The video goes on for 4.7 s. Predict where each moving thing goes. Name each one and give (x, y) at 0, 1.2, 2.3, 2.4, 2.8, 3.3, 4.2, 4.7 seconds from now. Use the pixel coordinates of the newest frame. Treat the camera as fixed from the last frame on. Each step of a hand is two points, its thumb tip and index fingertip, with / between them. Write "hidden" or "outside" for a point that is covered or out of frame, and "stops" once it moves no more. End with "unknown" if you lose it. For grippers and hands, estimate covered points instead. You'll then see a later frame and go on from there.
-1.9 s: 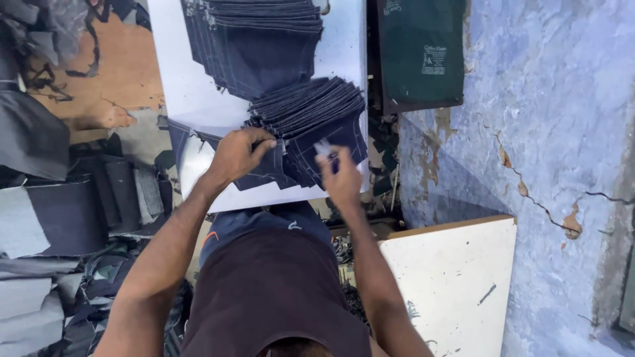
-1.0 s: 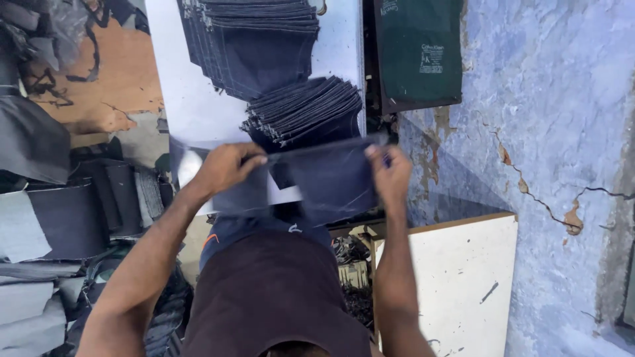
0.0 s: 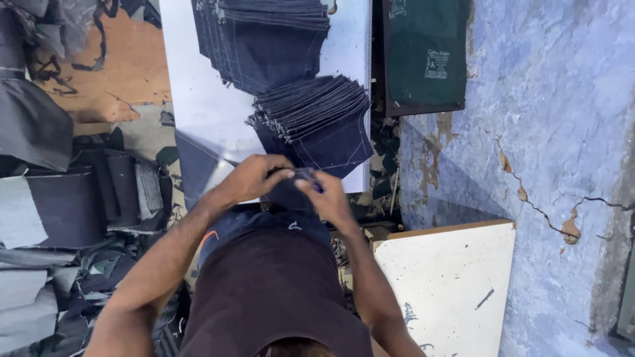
purple thread snips: (312, 180) (322, 185) (320, 163) (334, 171) (384, 172) (342, 124) (308, 148) (315, 154)
dark denim piece: (291, 190) (332, 144) hidden hidden hidden hidden hidden hidden
dark denim piece: (198, 167) (295, 185) (344, 141) (344, 141) (344, 141) hidden hidden hidden
dark denim piece: hidden (197, 167) (273, 178) (281, 195) (332, 177) (331, 152) (350, 142) (350, 142)
dark denim piece: hidden hidden (192, 164) (192, 164) (192, 164) (282, 166) (282, 165) (287, 173)
left hand: (289, 177)/(292, 171) (287, 176)/(286, 172) (277, 162)/(276, 158) (290, 175)/(289, 170) (300, 175)/(295, 169) (297, 139)/(286, 138) (286, 141)/(281, 133) (289, 156)/(283, 149)
right hand: (299, 181)/(302, 180) (304, 180)/(310, 183) (307, 163)/(320, 154) (320, 170)/(328, 166) (366, 167)/(371, 167) (331, 120)/(343, 119) (303, 154)/(314, 145) (303, 158)/(319, 145)

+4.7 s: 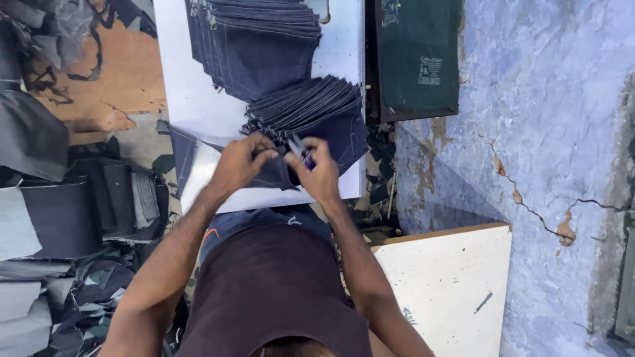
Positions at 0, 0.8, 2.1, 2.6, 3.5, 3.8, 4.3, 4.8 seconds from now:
purple thread snips: (302, 153) (308, 157) (294, 147) (337, 179) (309, 146) (324, 183) (323, 158) (308, 162)
dark denim piece: (273, 171) (336, 141) hidden hidden hidden hidden hidden hidden
dark denim piece: (184, 154) (268, 166) (338, 142) (338, 142) hidden hidden hidden hidden
dark denim piece: hidden (184, 143) (271, 163) (302, 177) (341, 143) (341, 143) hidden hidden
dark denim piece: hidden hidden (198, 149) (198, 149) (277, 160) (298, 185) (339, 143) (339, 143)
dark denim piece: hidden hidden hidden hidden (217, 141) (217, 141) (286, 155) (285, 167)
left hand: (275, 155)/(269, 148) (271, 145)/(270, 139) (271, 147)/(271, 144) (281, 169)/(281, 164) (276, 147)/(275, 143) (289, 173)/(288, 167) (279, 147)/(279, 143) (281, 156)/(281, 152)
right hand: (289, 156)/(306, 144) (302, 161)/(313, 151) (292, 153)/(298, 142) (320, 179)/(324, 183) (302, 150)/(313, 146) (308, 180)/(309, 178) (317, 162)/(327, 154) (293, 167)/(305, 155)

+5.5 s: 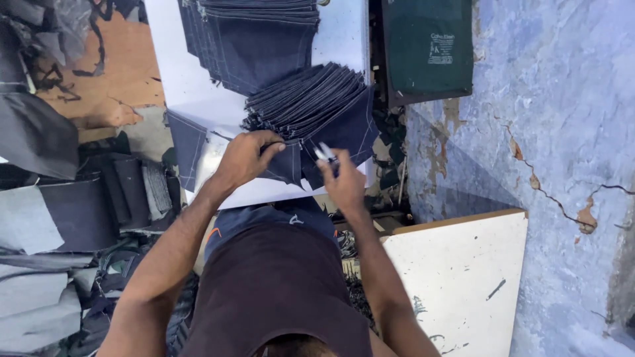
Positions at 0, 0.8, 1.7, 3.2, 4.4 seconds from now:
purple thread snips: (328, 157) (308, 165) (296, 156) (301, 144) (329, 132)
dark denim piece: (281, 164) (278, 178) (339, 137) hidden hidden
dark denim piece: (187, 144) (187, 144) (275, 168) (342, 135) hidden
dark denim piece: hidden hidden (184, 167) (271, 175) (320, 151)
dark denim piece: hidden hidden hidden (181, 169) (265, 165)
left hand: (282, 148)/(280, 144) (274, 160)/(273, 155) (282, 150)/(274, 133) (277, 151)/(267, 139) (271, 140)/(270, 136)
right hand: (321, 162)/(331, 154) (297, 168)/(304, 155) (291, 161)/(301, 150) (299, 148)/(305, 144) (316, 131)/(333, 121)

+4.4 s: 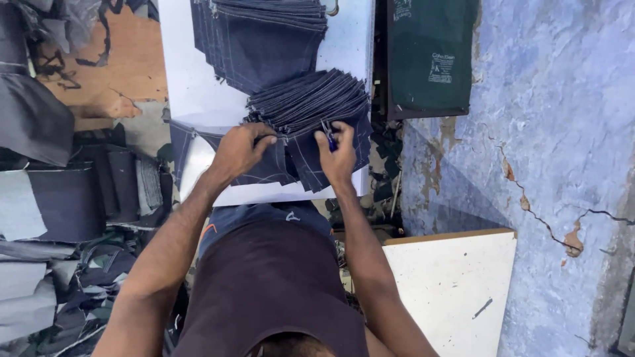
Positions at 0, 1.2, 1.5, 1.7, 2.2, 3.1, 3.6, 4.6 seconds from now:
purple thread snips: (329, 137) (397, 137) (322, 163) (296, 154) (305, 184) (367, 125) (343, 136) (336, 202)
dark denim piece: (266, 164) (334, 154) (336, 148) (336, 148) (336, 148) hidden hidden hidden
dark denim piece: (182, 147) (258, 178) (271, 164) (270, 171) (283, 193) (325, 154) (322, 150) (322, 150)
dark denim piece: hidden (174, 149) (174, 149) (174, 149) (174, 149) (177, 183) (177, 172) (284, 206)
left hand: (273, 140)/(271, 136) (267, 149)/(268, 144) (275, 146)/(275, 140) (275, 149)/(275, 144) (283, 179)/(284, 173) (215, 169)/(216, 161) (203, 162)/(197, 160) (279, 191)/(278, 184)
right hand: (317, 134)/(333, 126) (388, 131)/(400, 131) (313, 165)/(326, 157) (290, 156)/(301, 147) (291, 188)/(293, 183) (347, 119)/(364, 112) (334, 135)/(346, 129) (313, 202)/(317, 201)

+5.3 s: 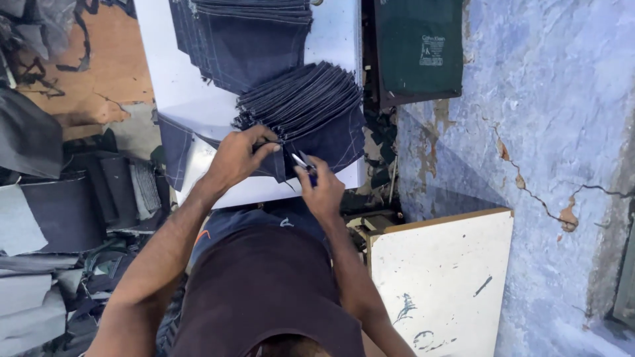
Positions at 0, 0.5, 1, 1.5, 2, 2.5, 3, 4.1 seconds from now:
purple thread snips: (306, 166) (293, 156) (287, 149) (296, 181) (364, 122) (335, 122) (287, 141) (306, 161)
dark denim piece: (266, 164) (264, 166) (264, 166) (275, 182) (318, 149) (314, 152) (336, 141) hidden
dark denim piece: (175, 149) (175, 149) (175, 149) (175, 149) (260, 163) (261, 168) (267, 169) (336, 140)
dark denim piece: hidden hidden hidden hidden (177, 160) (177, 160) (177, 160) (273, 171)
left hand: (276, 146)/(272, 139) (275, 149)/(263, 135) (274, 150)/(262, 136) (279, 171)/(276, 156) (287, 129)/(282, 127) (264, 142)/(260, 137) (267, 145)/(265, 141) (262, 153)/(260, 148)
right hand: (301, 168)/(312, 158) (288, 159)/(297, 150) (284, 152)/(292, 146) (282, 183)/(290, 168) (348, 118)/(365, 113) (325, 118)/(336, 116) (286, 148)/(294, 139) (299, 165)/(313, 152)

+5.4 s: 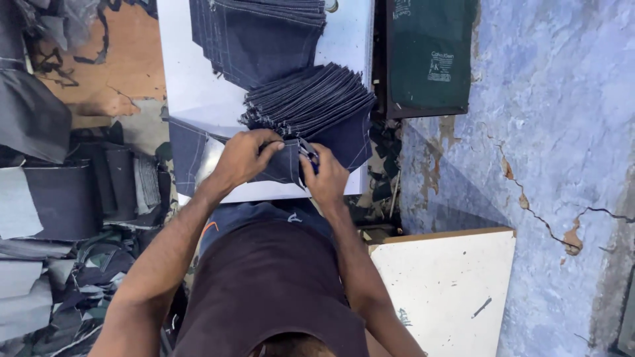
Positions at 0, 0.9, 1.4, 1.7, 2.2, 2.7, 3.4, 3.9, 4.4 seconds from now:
purple thread snips: (309, 153) (363, 142) (309, 154) (302, 142) (297, 140) (311, 184) (317, 158) (302, 151) (313, 143)
dark denim piece: (279, 164) (343, 142) (343, 142) (343, 142) (343, 142) (343, 142) hidden hidden hidden
dark denim piece: (186, 151) (285, 159) (281, 160) (279, 159) (278, 162) (289, 192) (345, 139) stops
dark denim piece: hidden (193, 142) (193, 142) (193, 142) (193, 142) (193, 142) (286, 156) (285, 163) (289, 166)
left hand: (280, 145)/(279, 141) (284, 140)/(282, 135) (274, 141)/(273, 137) (272, 143)/(272, 138) (272, 147)/(271, 141) (287, 180)/(288, 171) (290, 143)/(290, 133) (289, 143)/(277, 131) (286, 150)/(275, 138)
right hand: (303, 156)/(314, 146) (357, 140)/(367, 137) (302, 157)/(313, 145) (298, 146)/(307, 139) (295, 146)/(305, 137) (290, 186)/(295, 183) (312, 159)/(323, 152) (298, 156)/(309, 147) (302, 146)/(313, 139)

